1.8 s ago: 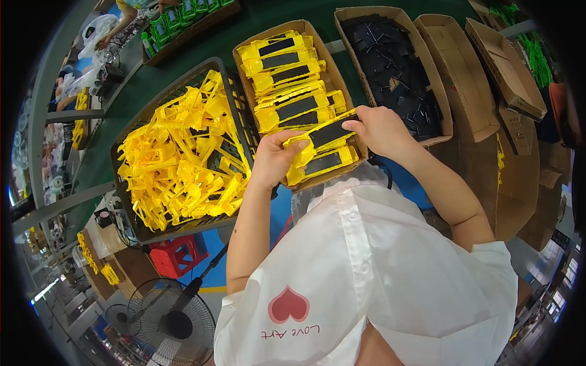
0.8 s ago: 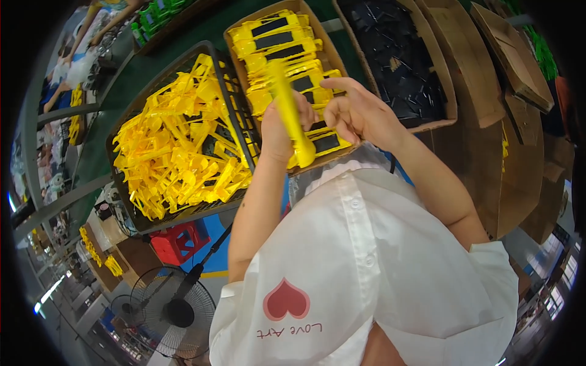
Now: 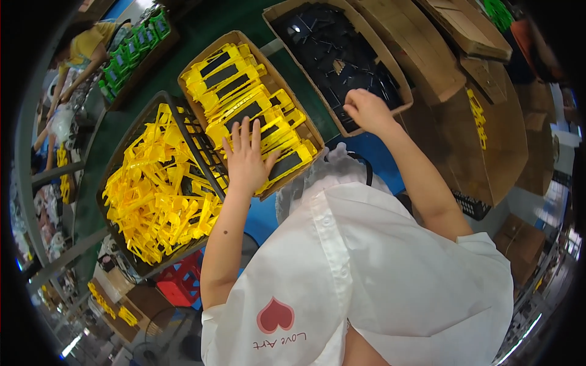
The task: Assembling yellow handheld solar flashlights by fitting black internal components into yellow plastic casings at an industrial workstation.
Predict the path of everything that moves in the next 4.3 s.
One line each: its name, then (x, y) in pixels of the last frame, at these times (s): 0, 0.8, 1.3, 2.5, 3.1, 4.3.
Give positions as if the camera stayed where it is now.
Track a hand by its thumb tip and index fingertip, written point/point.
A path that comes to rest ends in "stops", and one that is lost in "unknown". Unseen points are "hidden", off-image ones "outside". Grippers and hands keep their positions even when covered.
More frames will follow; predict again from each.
yellow flashlight casing: hidden (163, 188) (172, 210) (255, 135) (241, 122) (257, 152)
black rectangular solar panel: hidden (360, 81) (376, 94) (278, 152) (268, 133) (262, 147)
left hand: (275, 149)/(256, 123) (185, 200)/(177, 194) (145, 214)/(137, 206) (241, 159)/(255, 146) (232, 151)/(242, 135) (239, 166)/(242, 160)
right hand: (346, 107)/(351, 104) (362, 83)/(372, 84) (378, 91)/(383, 94) (292, 130)/(288, 122) (290, 127)/(292, 131) (285, 134)/(284, 117)

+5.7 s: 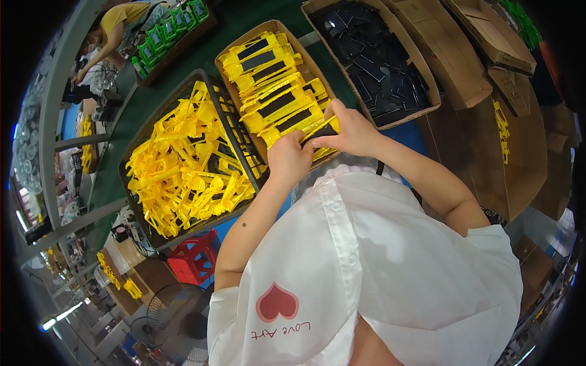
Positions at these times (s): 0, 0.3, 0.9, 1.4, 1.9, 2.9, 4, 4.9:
yellow flashlight casing: (313, 136) (255, 63) stops
black rectangular solar panel: (320, 134) (260, 59) stops
yellow flashlight casing: hidden hidden hidden hidden (229, 164) (250, 127) (288, 146) (302, 142)
black rectangular solar panel: hidden hidden (371, 65) (341, 92) (294, 136) (313, 116) (302, 140) (308, 141)
left hand: (313, 143)/(303, 144) (263, 79)/(253, 65) (219, 150)/(217, 145) (240, 176)/(231, 177) (253, 174)/(246, 158) (257, 150)/(247, 137) (270, 151)/(275, 145) (303, 153)/(285, 154)
right hand: (317, 142)/(329, 114) (334, 125)/(337, 114) (377, 72)/(378, 74) (348, 101)/(348, 96) (306, 137)/(311, 132) (328, 115)/(332, 118) (318, 132)/(325, 130) (313, 137)/(326, 124)

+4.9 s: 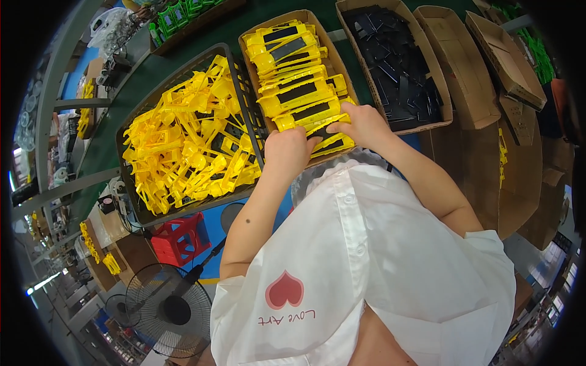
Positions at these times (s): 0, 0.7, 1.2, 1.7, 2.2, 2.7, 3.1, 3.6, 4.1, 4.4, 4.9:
yellow flashlight casing: (319, 133) (317, 118) (313, 114) stops
black rectangular solar panel: (325, 133) (322, 116) (316, 114) stops
yellow flashlight casing: hidden hidden hidden (244, 164) (243, 162) (216, 125) (283, 127) (302, 140) (342, 136) (434, 186) hidden
black rectangular solar panel: hidden hidden hidden hidden hidden hidden (408, 83) (388, 76) (437, 155) (451, 191) (468, 196)
left hand: (317, 144)/(298, 143) (320, 148)/(312, 121) (229, 169)/(222, 163) (218, 146)/(209, 138) (234, 155)/(241, 150) (196, 151)/(186, 148) (256, 148)/(248, 143) (261, 152)/(257, 148) (309, 130)/(309, 114) (277, 81)/(278, 77) (212, 100)/(209, 98)
right hand: (331, 129)/(344, 119) (389, 103)/(402, 98) (386, 102)/(392, 103) (391, 99)/(403, 104) (395, 94)/(406, 102) (400, 92)/(409, 100) (403, 90)/(405, 93) (385, 84)/(384, 87) (376, 121)/(371, 119) (442, 202)/(446, 201) (462, 198)/(463, 201)

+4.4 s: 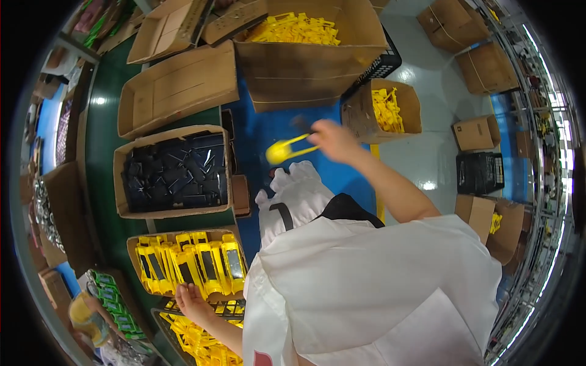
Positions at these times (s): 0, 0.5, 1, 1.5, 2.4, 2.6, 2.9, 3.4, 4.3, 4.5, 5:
black rectangular solar panel: (301, 124) (321, 84) (169, 171) (211, 300) (178, 258) (188, 262) (191, 288) (204, 288) (209, 272) (213, 268) (220, 258)
yellow flashlight casing: hidden hidden (221, 320) (213, 325) (206, 305) (190, 306) (182, 292) (208, 293) (214, 276) (217, 273) (221, 261)
left hand: (179, 289)/(177, 285) (192, 325)/(190, 325) (228, 308)/(217, 311) (210, 342)/(204, 335) (219, 317)/(210, 311) (206, 317)/(198, 306) (200, 309)/(198, 299) (213, 308)/(212, 301) (216, 292)/(216, 286) (221, 288)/(219, 283) (225, 264)/(229, 275)
right hand: (312, 139)/(313, 131) (322, 93)/(327, 90) (180, 178)/(179, 173) (221, 300)/(220, 301) (187, 269)/(187, 266) (191, 275)/(189, 270) (191, 285)/(193, 283) (197, 275)/(200, 267) (202, 259)/(204, 249) (208, 257)/(195, 236) (222, 263)/(209, 241)

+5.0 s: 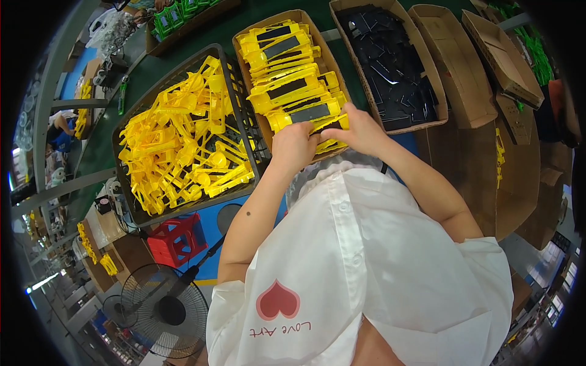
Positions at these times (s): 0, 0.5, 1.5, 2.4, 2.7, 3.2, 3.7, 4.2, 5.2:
black rectangular solar panel: (328, 131) (311, 114) stops
yellow flashlight casing: (320, 131) (305, 116) stops
yellow flashlight casing: hidden hidden (223, 96) (226, 120) (326, 106) (289, 90) (280, 94) (276, 95) (300, 136)
black rectangular solar panel: hidden hidden (389, 88) (342, 107) (319, 117) (315, 102) (307, 108) (306, 106) (314, 128)
left hand: (320, 137)/(303, 141) (316, 151)/(303, 116) (234, 93)/(210, 107) (212, 151)/(219, 143) (303, 130)/(309, 120) (278, 120)/(284, 111) (267, 126)/(279, 119) (266, 129)/(276, 120) (277, 140)/(282, 136)
right hand: (325, 135)/(341, 115) (376, 80)/(388, 73) (395, 91)/(396, 90) (343, 100)/(345, 97) (326, 134)/(321, 126) (321, 108)/(322, 81) (326, 96)/(320, 94) (316, 107)/(321, 91) (333, 124)/(343, 135)

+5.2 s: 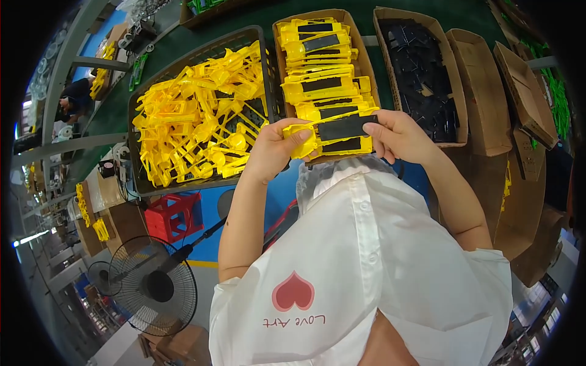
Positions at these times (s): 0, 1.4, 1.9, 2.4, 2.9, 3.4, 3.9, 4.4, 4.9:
yellow flashlight casing: (331, 132) (330, 133) (331, 132) (340, 133) (349, 126) (354, 134) (377, 142) (383, 142) (338, 132)
black rectangular solar panel: (347, 127) (343, 129) (339, 128) (345, 130) (357, 127) (365, 135) (387, 145) (390, 142) (342, 132)
left hand: (309, 131)/(313, 128) (310, 132)/(313, 132) (310, 131)/(313, 130) (318, 135)/(322, 129) (347, 131)/(337, 130) (319, 155)/(313, 121) (346, 160)/(339, 139) (337, 138)/(345, 135) (341, 147)/(320, 122)
right hand: (366, 127)/(373, 139) (360, 130)/(365, 141) (352, 128)/(361, 138) (359, 126)/(367, 120) (350, 129)/(364, 113) (389, 150)/(396, 124) (410, 155)/(417, 133) (410, 155)/(412, 132) (409, 105)/(413, 92)

